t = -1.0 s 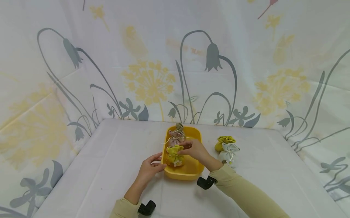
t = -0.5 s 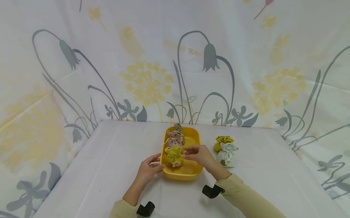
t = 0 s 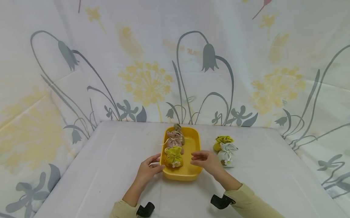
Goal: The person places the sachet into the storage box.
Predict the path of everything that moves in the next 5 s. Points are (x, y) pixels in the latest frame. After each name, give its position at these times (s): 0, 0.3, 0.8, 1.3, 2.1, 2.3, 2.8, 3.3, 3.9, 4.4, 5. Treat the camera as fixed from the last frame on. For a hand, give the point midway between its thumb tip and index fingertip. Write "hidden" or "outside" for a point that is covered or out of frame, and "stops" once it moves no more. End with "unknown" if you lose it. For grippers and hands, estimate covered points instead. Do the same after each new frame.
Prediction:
pale blue drawstring sachet: (226, 154) (226, 154) (226, 154) (226, 154) (226, 154) (226, 154) (226, 154) (225, 157) (225, 160) (223, 158) (215, 148)
right hand: (193, 157) (198, 160) (205, 166) (220, 163) (235, 153) (236, 151) (234, 147) (229, 147) (230, 150) (228, 147) (219, 138)

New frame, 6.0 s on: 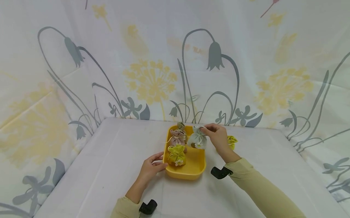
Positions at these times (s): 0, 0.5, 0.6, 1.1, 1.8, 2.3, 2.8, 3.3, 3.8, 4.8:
right hand: (202, 127) (196, 124) (196, 124) (196, 130) (197, 134) (202, 136) (207, 142) (213, 148) (222, 151) (237, 144)

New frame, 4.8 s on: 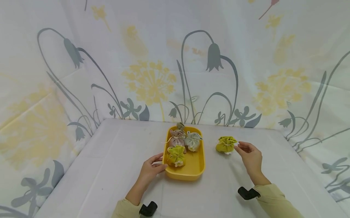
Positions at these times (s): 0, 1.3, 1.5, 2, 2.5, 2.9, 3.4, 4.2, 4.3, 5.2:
yellow drawstring sachet: (226, 145) (224, 147) (225, 147) (223, 152) (221, 155) (217, 154) (208, 149) (193, 145) (193, 145) (191, 152)
right hand: (237, 144) (229, 141) (230, 140) (231, 143) (229, 146) (225, 144) (215, 139) (198, 136) (197, 137) (196, 144)

